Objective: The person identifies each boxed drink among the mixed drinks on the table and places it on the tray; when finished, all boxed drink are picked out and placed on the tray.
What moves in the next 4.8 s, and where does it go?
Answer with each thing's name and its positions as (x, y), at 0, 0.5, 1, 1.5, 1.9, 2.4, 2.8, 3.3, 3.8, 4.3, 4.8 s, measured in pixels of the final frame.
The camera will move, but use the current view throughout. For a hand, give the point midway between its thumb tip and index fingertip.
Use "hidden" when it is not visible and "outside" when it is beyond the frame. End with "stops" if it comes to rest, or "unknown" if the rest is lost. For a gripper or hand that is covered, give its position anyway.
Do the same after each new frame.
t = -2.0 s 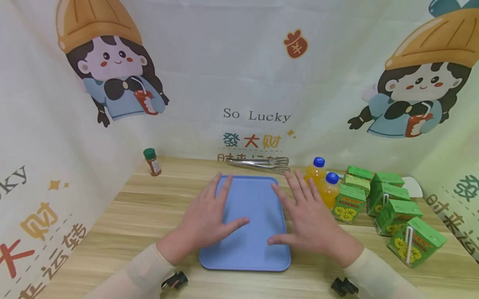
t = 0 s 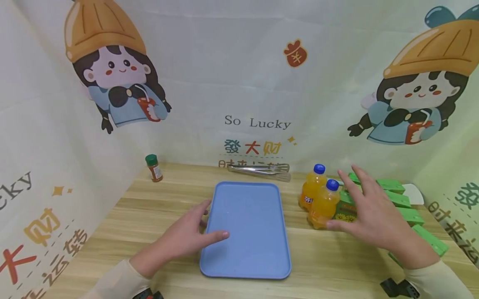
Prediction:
left hand: (215, 209) (214, 213) (214, 220) (211, 225) stops
right hand: (319, 192) (322, 195) (323, 198) (324, 201) (324, 200) (326, 197) (328, 196) (329, 196) (330, 197) stops

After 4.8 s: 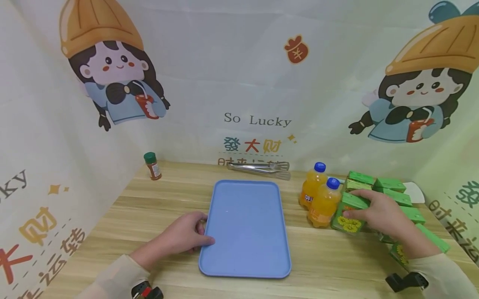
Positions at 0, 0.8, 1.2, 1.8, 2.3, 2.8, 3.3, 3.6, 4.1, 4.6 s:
green chrysanthemum tea carton: (350, 213) (359, 209) (371, 187) (344, 166) (313, 161) (286, 164) (266, 170) (255, 174) (240, 180) (230, 182)
right hand: (333, 198) (340, 194) (348, 174) (323, 157) (294, 153) (271, 156) (253, 163) (244, 166) (230, 172) (220, 174)

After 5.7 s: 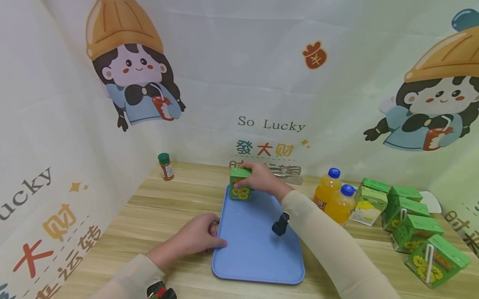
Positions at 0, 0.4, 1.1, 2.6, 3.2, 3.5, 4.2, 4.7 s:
right hand: (230, 175) (230, 174) (229, 173) (256, 171) (304, 170) (335, 170) (344, 184) (341, 190)

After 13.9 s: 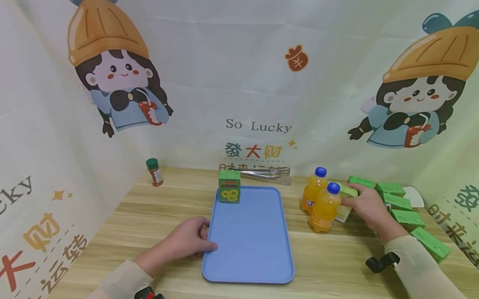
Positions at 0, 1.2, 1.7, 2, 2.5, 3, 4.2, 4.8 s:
light green and white drink carton: (345, 203) (352, 182) (356, 166) (355, 158) (341, 153) (303, 166) (245, 197) (231, 201)
right hand: (327, 189) (333, 168) (338, 154) (337, 147) (323, 141) (286, 154) (230, 187) (218, 191)

